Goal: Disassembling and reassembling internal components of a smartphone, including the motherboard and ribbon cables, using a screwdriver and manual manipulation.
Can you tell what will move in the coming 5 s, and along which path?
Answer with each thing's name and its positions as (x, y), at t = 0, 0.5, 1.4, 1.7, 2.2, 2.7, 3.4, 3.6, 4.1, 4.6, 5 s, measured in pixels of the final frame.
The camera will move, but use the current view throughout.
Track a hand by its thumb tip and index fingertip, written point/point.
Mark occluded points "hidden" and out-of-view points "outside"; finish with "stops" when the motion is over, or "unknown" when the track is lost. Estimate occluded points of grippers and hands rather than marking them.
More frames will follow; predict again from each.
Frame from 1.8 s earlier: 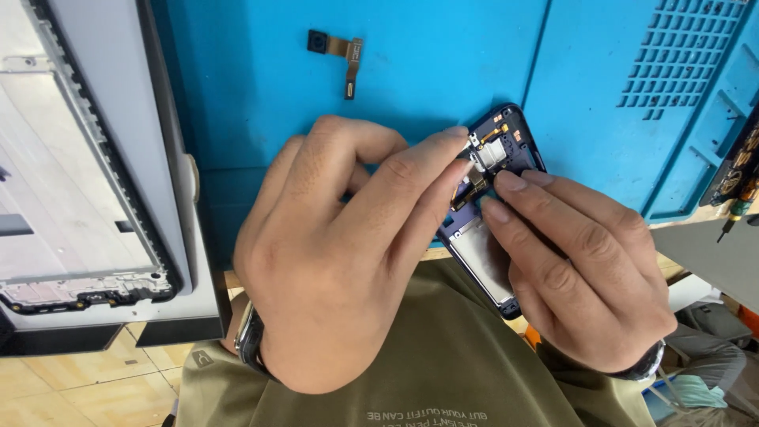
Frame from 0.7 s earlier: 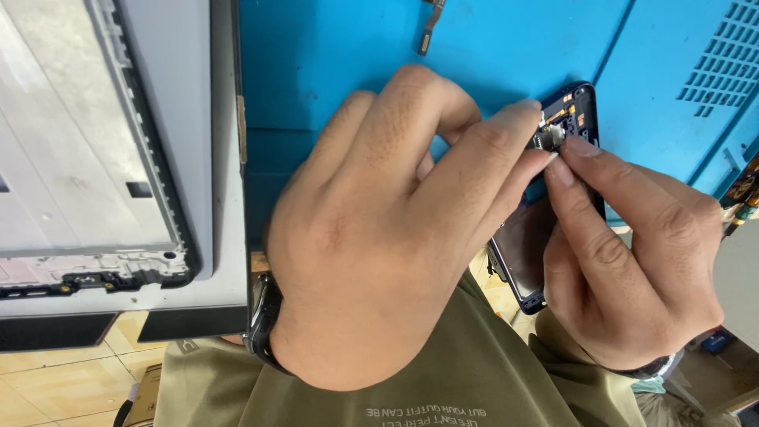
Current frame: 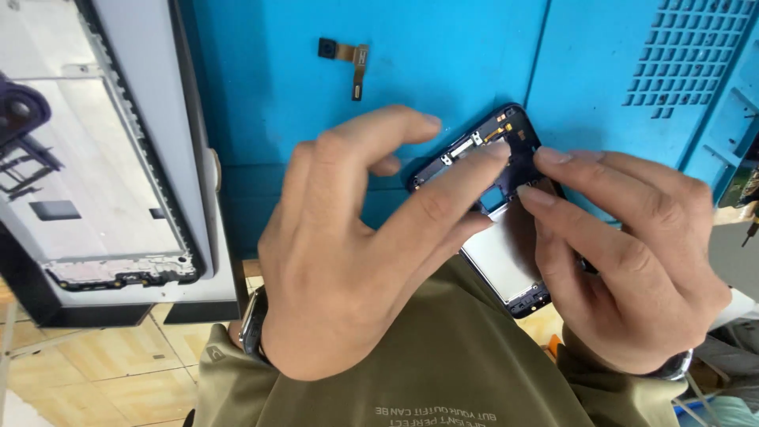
dark purple phone frame: (503, 211) (533, 211) (540, 217) (539, 223) (544, 224) (541, 223) (550, 222) (551, 222) (549, 225) (552, 232) (548, 232)
small phone module with ribbon cable: (477, 157) (507, 162) (503, 158) (514, 175) (513, 169) (509, 169) (515, 171) stops
left hand: (469, 182)/(492, 150) (509, 191)/(499, 175) (508, 205)/(517, 164) (495, 190)/(517, 146) (504, 199)/(516, 196) (518, 207)/(513, 196) (524, 204)/(527, 205) (526, 214)/(530, 211) (516, 211)/(531, 204) (531, 219)/(538, 205) (537, 226)/(536, 206)
right hand: (533, 212)/(527, 198) (534, 213)/(528, 193) (537, 214)/(530, 183) (540, 201)/(534, 164) (543, 199)/(530, 154) (535, 197)/(522, 157) (549, 212)/(543, 170) (548, 214)/(543, 172) (548, 224)/(541, 175) (537, 218)/(536, 175) (541, 217)/(534, 174)

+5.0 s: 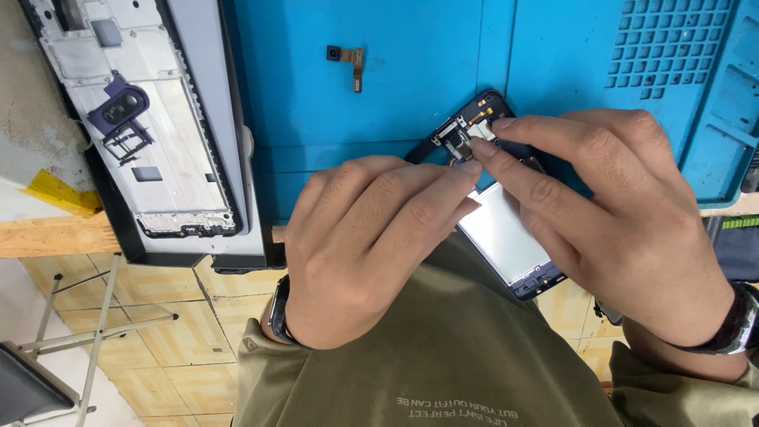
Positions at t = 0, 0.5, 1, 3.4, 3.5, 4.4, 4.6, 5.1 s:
dark purple phone frame: (490, 195) (490, 196) (487, 195) (460, 168) (467, 176) (474, 184) (480, 187) (491, 189)
small phone module with ribbon cable: (460, 144) (459, 144) (457, 142) (446, 132) (449, 135) (453, 133) (458, 134) (450, 144)
left hand: (470, 184)/(465, 166) (458, 167)/(470, 158) (462, 175)/(467, 150) (427, 131)/(436, 129) (428, 129)/(438, 128) (438, 145)/(441, 120) (444, 146)/(447, 120) (445, 157)/(444, 103)

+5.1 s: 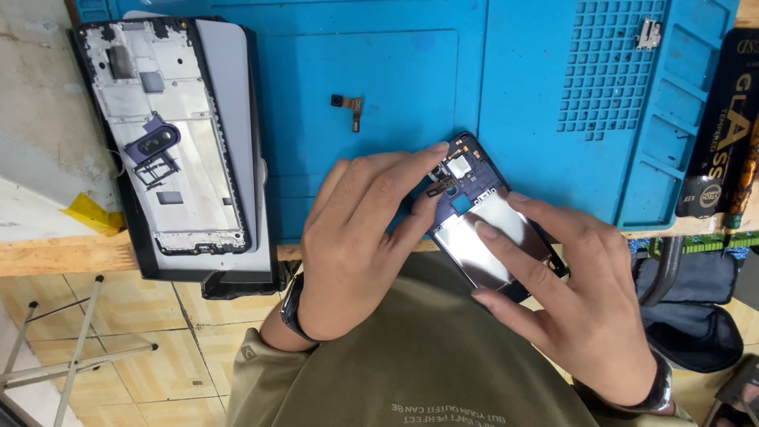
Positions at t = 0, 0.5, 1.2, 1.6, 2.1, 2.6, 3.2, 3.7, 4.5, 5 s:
dark purple phone frame: (474, 218) (480, 229) (479, 243) (478, 232) (471, 228) (468, 228) (467, 228) (467, 227) (455, 216) (460, 218)
small phone module with ribbon cable: (440, 181) (438, 185) (438, 193) (442, 187) (440, 185) (434, 182) (435, 186) (437, 186) (426, 173) (430, 176)
left hand: (436, 191)/(435, 151) (444, 194)/(451, 167) (448, 221)/(444, 169) (446, 212)/(444, 157) (440, 198)/(439, 149) (431, 186)/(436, 145) (432, 185)/(436, 149) (434, 189)/(435, 151) (415, 175)/(418, 155) (420, 176)/(423, 155)
right hand: (479, 290)/(486, 228) (472, 288)/(490, 243) (466, 301)/(481, 259) (469, 309)/(488, 238) (482, 243)/(472, 194) (480, 224)/(462, 181) (478, 221)/(459, 183) (475, 224)/(461, 181) (467, 201)/(446, 172) (477, 201)/(452, 173)

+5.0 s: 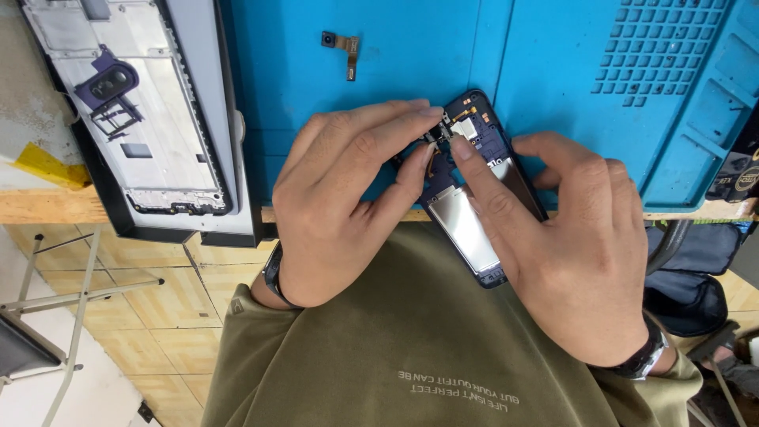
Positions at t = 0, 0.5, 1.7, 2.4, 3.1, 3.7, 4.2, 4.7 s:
dark purple phone frame: (470, 189) (472, 190) (518, 215) (504, 199) stops
small phone module with ribbon cable: (440, 136) (437, 147) (461, 148) (452, 146) stops
left hand: (428, 141)/(434, 116) (438, 161)/(436, 114) (480, 190)/(479, 136) (446, 203)/(423, 169) (437, 232)/(418, 209) (636, 292)/(667, 255) (628, 308)/(658, 297) (599, 318)/(624, 299)
right hand: (491, 169)/(466, 136) (505, 250)/(500, 185) unknown

